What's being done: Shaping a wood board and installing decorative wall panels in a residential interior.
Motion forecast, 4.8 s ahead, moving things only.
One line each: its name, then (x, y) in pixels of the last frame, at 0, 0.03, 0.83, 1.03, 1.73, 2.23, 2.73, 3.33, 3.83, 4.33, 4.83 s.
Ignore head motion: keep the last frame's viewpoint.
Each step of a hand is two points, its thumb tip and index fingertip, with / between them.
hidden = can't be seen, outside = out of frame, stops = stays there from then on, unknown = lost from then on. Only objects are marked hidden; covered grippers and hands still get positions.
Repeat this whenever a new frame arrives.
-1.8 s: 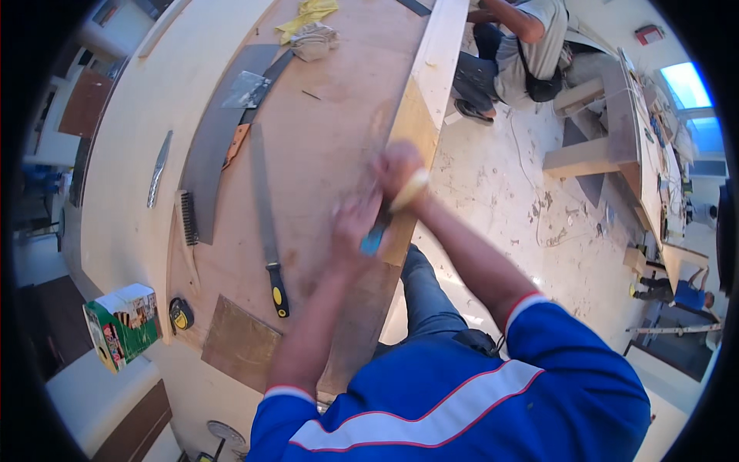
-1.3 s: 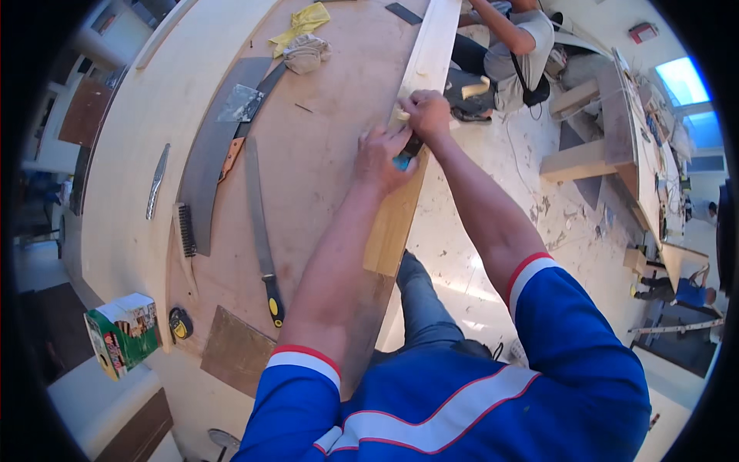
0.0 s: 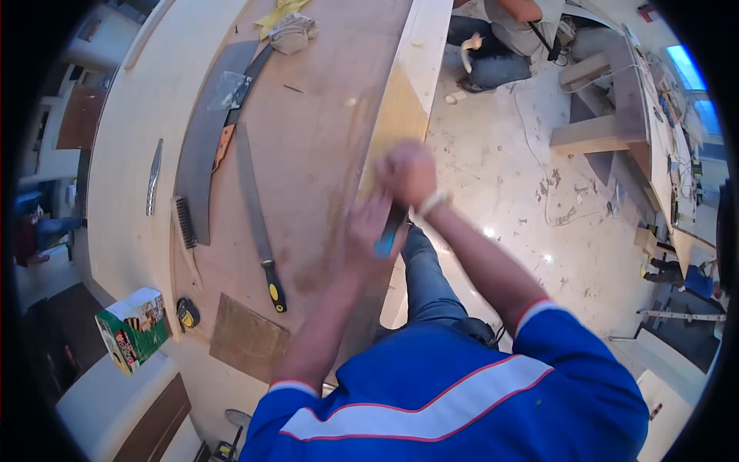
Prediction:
wooden hand plane with blue blade: (391, 229) (383, 253) (388, 205) (398, 139) (383, 154) (379, 149) (376, 165) (391, 189) (397, 218) (374, 214) (307, 238)
left hand: (403, 216)/(395, 181) (395, 245)/(386, 209) (400, 200)/(382, 167) (401, 147)/(384, 120) (384, 163)/(370, 135) (381, 163)/(369, 138) (383, 169)/(370, 141) (395, 191)/(380, 166) (404, 218)/(386, 194) (380, 240)/(361, 215) (325, 255)/(302, 236)
right hand: (378, 155)/(394, 162) (371, 186)/(386, 193) (367, 140)/(380, 142) (379, 85)/(394, 88) (360, 98)/(374, 102) (366, 92)/(379, 101) (362, 106)/(376, 114) (367, 124)/(381, 130) (375, 150)/(390, 155) (378, 182)/(378, 160) (388, 250)/(372, 219)

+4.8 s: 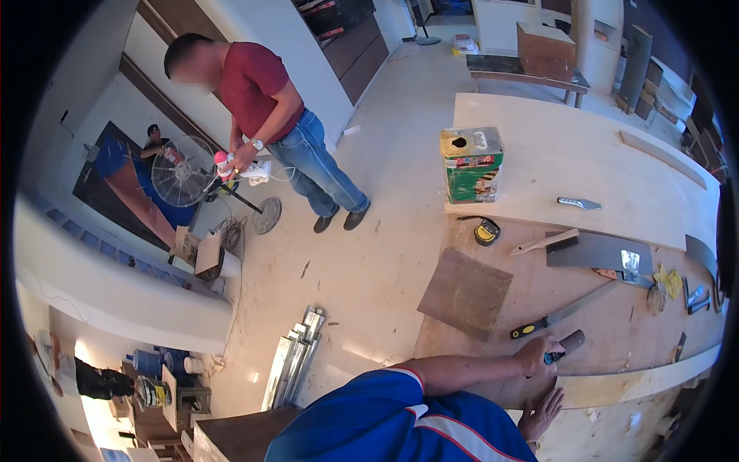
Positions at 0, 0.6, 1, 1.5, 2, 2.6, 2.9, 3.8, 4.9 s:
wooden hand plane with blue blade: (561, 349) (553, 386) (543, 390) (536, 384) (536, 381) (534, 384) (520, 364) (541, 376) (541, 394)
left hand: (550, 363)/(561, 345) (538, 393)/(562, 361) (526, 396)/(558, 372) (521, 390)/(529, 380) (522, 387)/(527, 378) (523, 392)/(529, 381) (519, 373)/(520, 360) (542, 384)/(563, 369) (543, 398)/(562, 386)
right hand: (531, 400)/(557, 386) (551, 396)/(567, 379) (547, 402)/(550, 391) (571, 455)/(572, 454) (586, 432)/(598, 431) (552, 389)/(577, 386) (520, 404)/(553, 394) (569, 358)/(570, 367) (575, 375)/(573, 383)

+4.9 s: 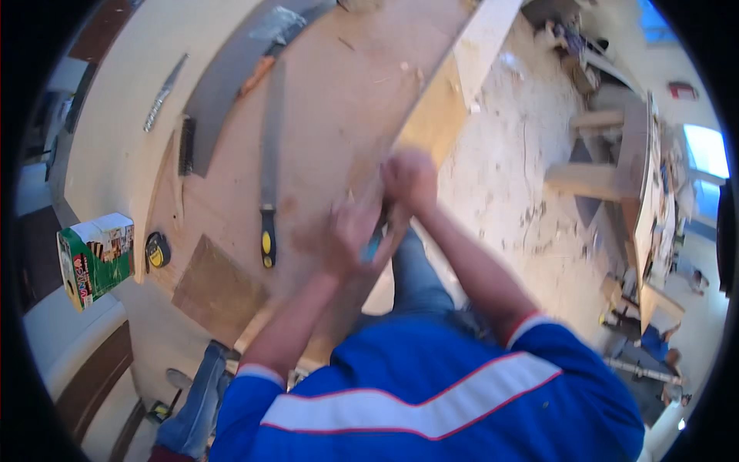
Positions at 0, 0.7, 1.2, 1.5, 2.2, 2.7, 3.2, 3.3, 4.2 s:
wooden hand plane with blue blade: (379, 231) (419, 159) (412, 174) (400, 177) (351, 228) (357, 227) (365, 244) (378, 235) (415, 178)
left hand: (385, 233)/(380, 203) (422, 165)/(420, 139) (413, 180)/(410, 151) (398, 189)/(396, 161) (356, 235)/(349, 204) (367, 231)/(363, 201) (376, 240)/(370, 210) (386, 225)/(378, 196) (421, 189)/(417, 150)
right hand: (382, 162)/(394, 167) (421, 95)/(429, 103) (416, 107)/(424, 115) (399, 114)/(409, 122) (360, 162)/(367, 167) (371, 159)/(379, 163) (375, 169)/(385, 176) (385, 163)/(392, 169) (415, 111)/(423, 118)

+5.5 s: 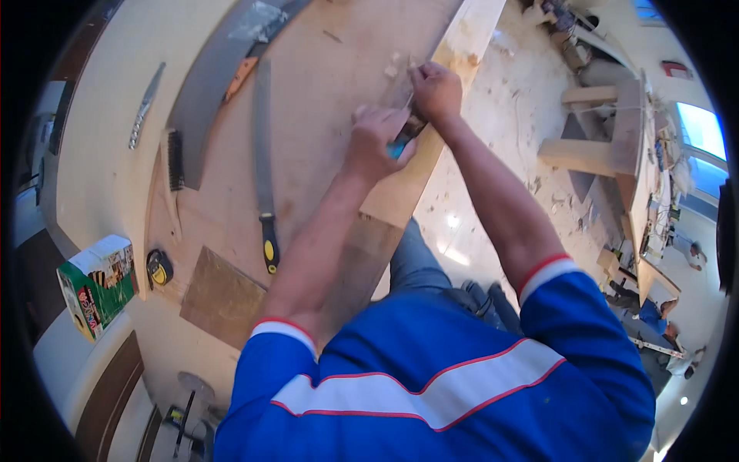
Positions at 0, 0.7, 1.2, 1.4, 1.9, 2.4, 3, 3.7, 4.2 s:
wooden hand plane with blue blade: (405, 135) (376, 189) (383, 211) (399, 210) (419, 173) (423, 176) (397, 181) (390, 231) (400, 208)
left hand: (407, 143)/(405, 114) (383, 188)/(380, 157) (394, 209)/(388, 179) (406, 206)/(400, 178) (428, 178)/(420, 149) (427, 190)/(422, 158) (407, 189)/(400, 159) (398, 229)/(389, 203) (413, 209)/(409, 181)
right hand: (410, 66)/(415, 73) (388, 115)/(393, 121) (387, 136)/(396, 142) (402, 132)/(409, 135) (421, 101)/(428, 109) (431, 101)/(437, 110) (404, 108)/(408, 114) (395, 155)/(401, 161) (408, 133)/(413, 138)

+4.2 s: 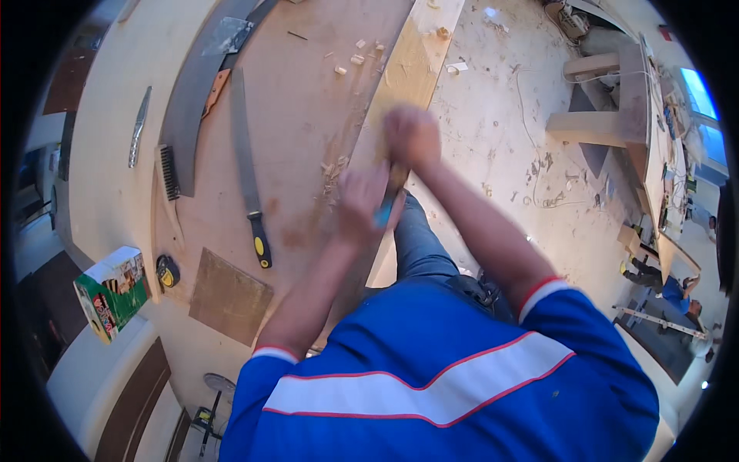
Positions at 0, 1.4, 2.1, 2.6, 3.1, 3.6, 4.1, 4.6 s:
wooden hand plane with blue blade: (391, 194) (344, 198) (349, 164) (396, 103) (358, 90) (363, 80) stops
small dark nail: (297, 35) (297, 35) (297, 35) (297, 35) (297, 35) (342, 103) (437, 272) (380, 200)
left hand: (398, 193)/(388, 165) (353, 207)/(322, 204) (361, 162)/(353, 160) unknown
right hand: (386, 117)/(393, 121) (360, 174)/(357, 176) (360, 134)/(366, 128) (386, 106)/(386, 121) (371, 90)/(323, 75) (305, 48)/(307, 44) (425, 231)/(400, 252) (372, 177)/(367, 178)

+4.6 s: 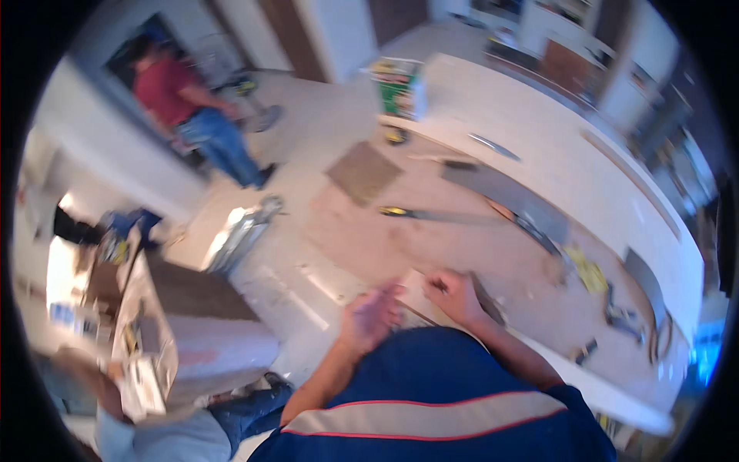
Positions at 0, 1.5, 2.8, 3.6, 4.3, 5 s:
wooden hand plane with blue blade: (487, 300) (487, 300) (480, 293) (474, 294) (452, 281) (454, 268)
left hand: (371, 289)/(395, 277) (358, 306)/(364, 304) (394, 296)/(399, 287) (436, 301)/(438, 304) (442, 294)/(442, 297) (440, 288)/(438, 288)
right hand: (430, 284)/(430, 283) (521, 258)/(531, 248) (474, 290)/(486, 281) (491, 300)/(467, 296) (442, 310)/(448, 290) (447, 296)/(451, 286)

